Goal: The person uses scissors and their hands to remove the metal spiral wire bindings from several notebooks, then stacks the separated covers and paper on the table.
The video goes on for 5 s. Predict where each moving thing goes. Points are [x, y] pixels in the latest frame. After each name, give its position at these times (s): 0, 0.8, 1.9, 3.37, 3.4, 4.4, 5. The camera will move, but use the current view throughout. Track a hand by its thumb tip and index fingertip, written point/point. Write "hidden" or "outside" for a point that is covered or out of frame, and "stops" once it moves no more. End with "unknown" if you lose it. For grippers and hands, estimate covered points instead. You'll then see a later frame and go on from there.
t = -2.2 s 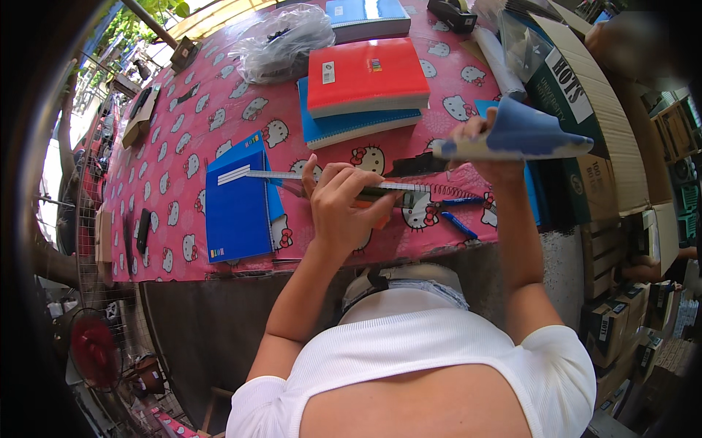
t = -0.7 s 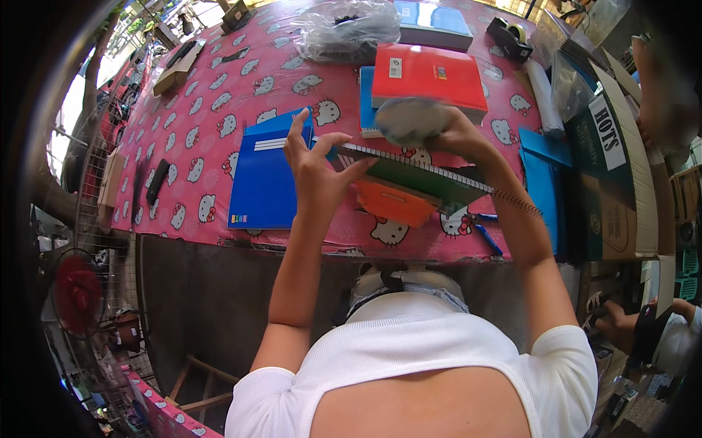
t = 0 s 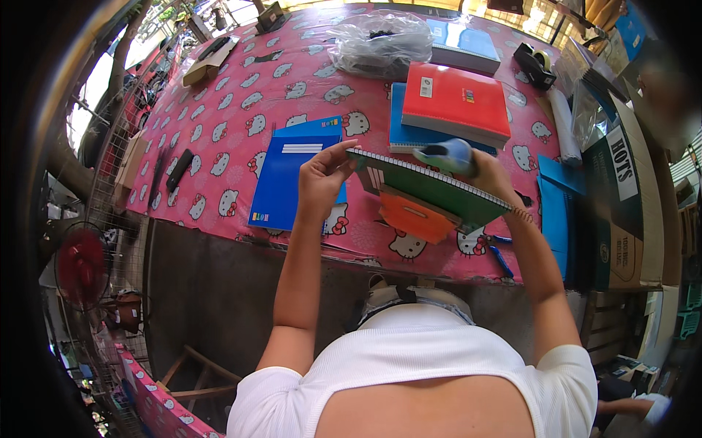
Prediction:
green spiral notebook: [428, 191] [385, 199] [292, 161] [295, 192] stops
red spiral notebook: [456, 101] [456, 101] [456, 101] [420, 104] [407, 136] [422, 192] [415, 177]
blue slipper: [448, 158] [493, 197] stops
left hand: [355, 160]/[354, 141] [426, 268]/[441, 258] [223, 195]/[224, 196] [403, 157]/[374, 124] [398, 153]/[374, 122] [385, 188]/[355, 158] [483, 198]/[484, 182]
right hand: [470, 176]/[466, 157] [494, 261]/[506, 240] [507, 253]/[515, 239] [459, 131]/[448, 120] [462, 145]/[447, 129] [461, 220]/[472, 202] [561, 210]/[569, 208]

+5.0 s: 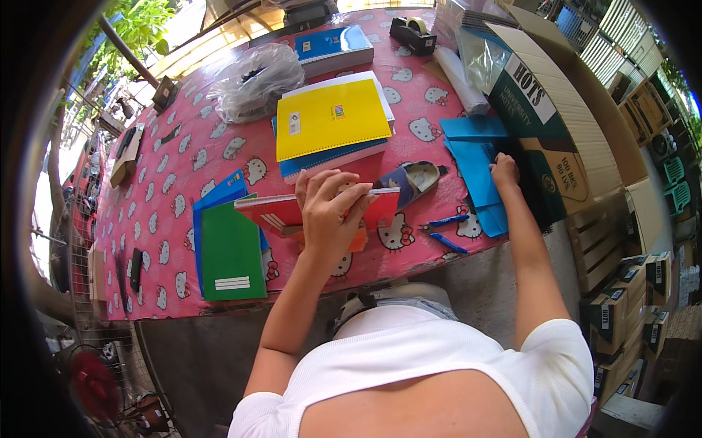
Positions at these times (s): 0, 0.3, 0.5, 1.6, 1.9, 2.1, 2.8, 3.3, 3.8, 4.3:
red spiral notebook: [296, 209] [292, 210] [288, 213] [281, 220] [280, 220] [279, 221] [284, 221] [320, 217] [327, 218] [339, 217]
blue slipper: [409, 182] [409, 182] [409, 182] [409, 182] [409, 182] [401, 186] [410, 176] [367, 177] [356, 174] [366, 160]
black spiral coil: hidden hidden [419, 193] [395, 195] [399, 202] [416, 209] [405, 209] [401, 203] stops
left hand: [368, 198]/[362, 183] [366, 195]/[358, 188] [370, 197]/[358, 189] [366, 207]/[358, 196] [366, 214]/[360, 204] [368, 222]/[363, 211] [361, 217]/[345, 195] [334, 215]/[318, 204] [323, 216]/[304, 207] [331, 217]/[315, 202]
right hand: [485, 162]/[493, 156] [471, 155]/[468, 142] [416, 194]/[412, 175] [394, 201]/[393, 186] [401, 193]/[394, 183] [429, 180]/[417, 162] [404, 193]/[396, 172] [391, 195]/[372, 167] [379, 185]/[363, 165] [383, 185]/[361, 165]

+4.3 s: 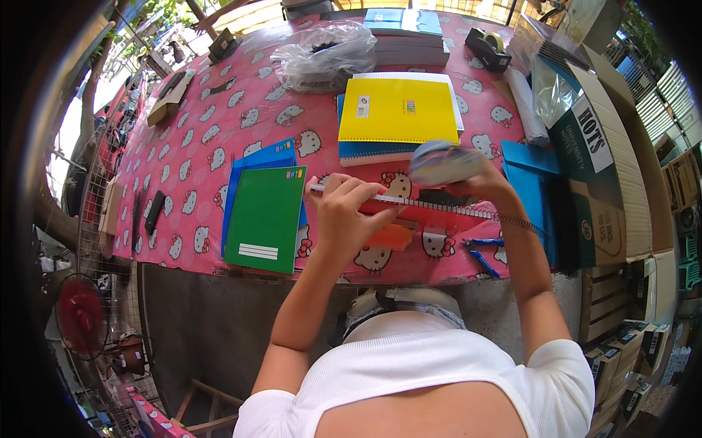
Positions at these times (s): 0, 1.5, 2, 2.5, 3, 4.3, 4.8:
red spiral notebook: [404, 212] [386, 211] [312, 174] [337, 208] [331, 208] [255, 211] [255, 211]
blue slipper: [444, 164] [370, 167] [467, 189] stops
blue-handled wire cutters: [478, 252] [478, 252] [478, 252] [434, 270] [389, 274] [460, 234] [460, 234]
black spiral coil: [463, 211] [397, 210] [279, 166] [387, 210] [382, 208] [294, 210] [294, 210]
left hand: [392, 210]/[381, 191] [330, 200]/[319, 178] [258, 203]/[229, 204] [381, 253]/[372, 245] [363, 248]/[359, 241] [331, 190]/[333, 167] [365, 209]/[383, 192]
right hand: [450, 193]/[434, 166] [402, 181]/[386, 159] [476, 239]/[489, 210] [432, 278]/[437, 251] [407, 268]/[395, 274] [416, 134]/[412, 121] [417, 131]/[408, 120]

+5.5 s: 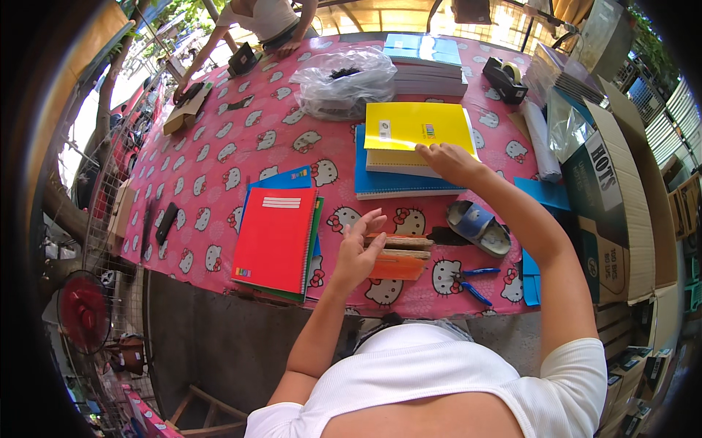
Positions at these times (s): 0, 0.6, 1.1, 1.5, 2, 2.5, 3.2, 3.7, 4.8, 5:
yellow spiral notebook: [418, 127] [389, 159] [388, 210] [385, 198] [386, 208] [401, 218] [405, 232] [383, 246] stops
left hand: [384, 235]/[384, 212] [337, 176]/[322, 162] [339, 207]/[324, 192] [345, 202]/[332, 191] [347, 210]/[336, 197] [343, 215]/[329, 198] [346, 228]/[327, 202] [440, 249]/[449, 214] [452, 245]/[444, 235] [453, 246]/[444, 236]
right hand: [439, 159]/[427, 147] [467, 168]/[493, 126] [426, 210]/[433, 190] [427, 211]/[440, 193] [428, 219]/[435, 202] [448, 236]/[450, 225] [436, 248]/[440, 236] [483, 250]/[487, 242] [486, 252]/[489, 234] [481, 252]/[483, 235]

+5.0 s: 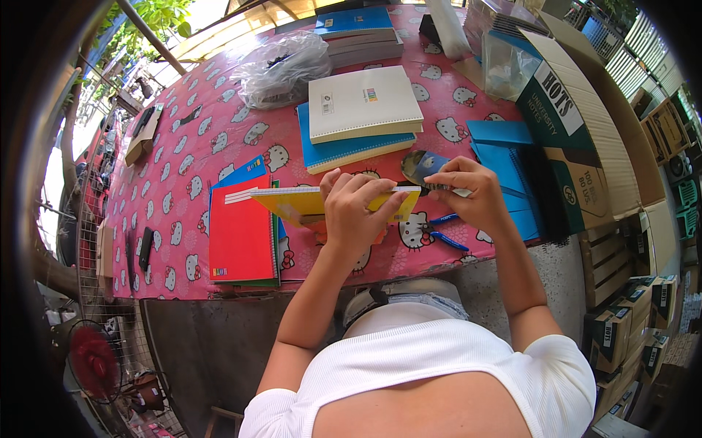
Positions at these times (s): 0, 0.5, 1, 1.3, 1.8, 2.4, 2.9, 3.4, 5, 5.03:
yellow spiral notebook: [313, 203] [311, 204] [311, 207] [312, 210] [320, 209] [347, 209] [350, 205] [348, 207] [344, 202] [343, 202]
blue slipper: [426, 168] [426, 168] [426, 168] [433, 173] [426, 171] [404, 174] [375, 170] [338, 149] [316, 154] [333, 149]
black spiral coil: [441, 188] [431, 189] [416, 195] [438, 215] [441, 204] [418, 205] [410, 195] [390, 189] [354, 183] [355, 184]
left hand: [401, 193]/[389, 186] [395, 197]/[390, 186] [392, 201]/[386, 190] [394, 219]/[387, 210] [384, 210]/[373, 197] [357, 205]/[343, 193] [341, 199]/[319, 187] [324, 200]/[299, 186] [266, 194]/[262, 180] [267, 193]/[263, 179]
right hand: [434, 194]/[431, 176] [420, 193]/[423, 177] [412, 194]/[415, 187] [449, 181]/[457, 170] [439, 196]/[429, 170] [427, 186]/[408, 155] [408, 180]/[386, 154] [371, 174]/[344, 148] [343, 170]/[333, 147] [352, 168]/[345, 145]

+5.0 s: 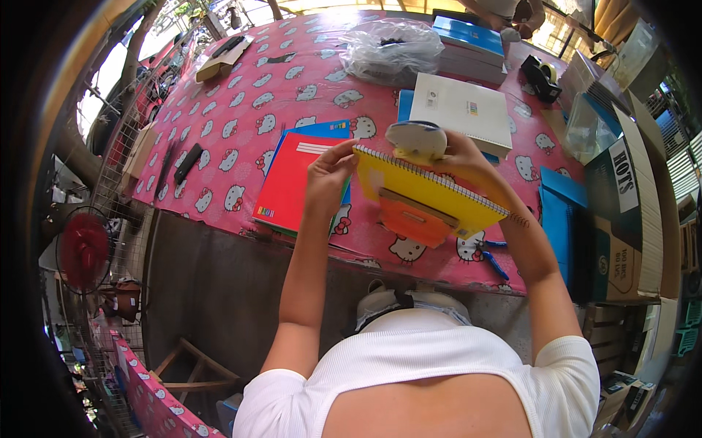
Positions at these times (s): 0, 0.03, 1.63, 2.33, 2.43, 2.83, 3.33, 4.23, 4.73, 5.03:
yellow spiral notebook: [428, 192] [428, 192] [363, 147] [290, 178] stops
white notebook: [463, 109] [463, 109] [463, 109] [460, 108] [463, 109] [445, 160] [441, 185] [412, 186] stops
blue slipper: [417, 139] [433, 141] [543, 205] [543, 205] [543, 205] [543, 205] [543, 205] [540, 200] [550, 202] [550, 202]
blue-handled wire cutters: [490, 254] [490, 254] [494, 229] [499, 247] stops
black spiral coil: [439, 180] [439, 181] [353, 119] [256, 179] stops
left hand: [356, 155]/[355, 140] [357, 154]/[357, 140] [308, 166]/[301, 180] [327, 167]/[297, 155] [356, 167]/[328, 148] [407, 161]/[402, 148] [373, 169]/[358, 150] [477, 209]/[475, 198] [480, 213]/[472, 201] [479, 214]/[473, 202]
right hand: [433, 164]/[429, 140] [440, 165]/[440, 143] [477, 239]/[482, 226] [445, 132]/[443, 125] [450, 130]/[448, 124] [469, 184]/[473, 159] [467, 218]/[469, 208] [541, 221]/[540, 205] [506, 221]/[508, 206] [510, 217]/[507, 203]

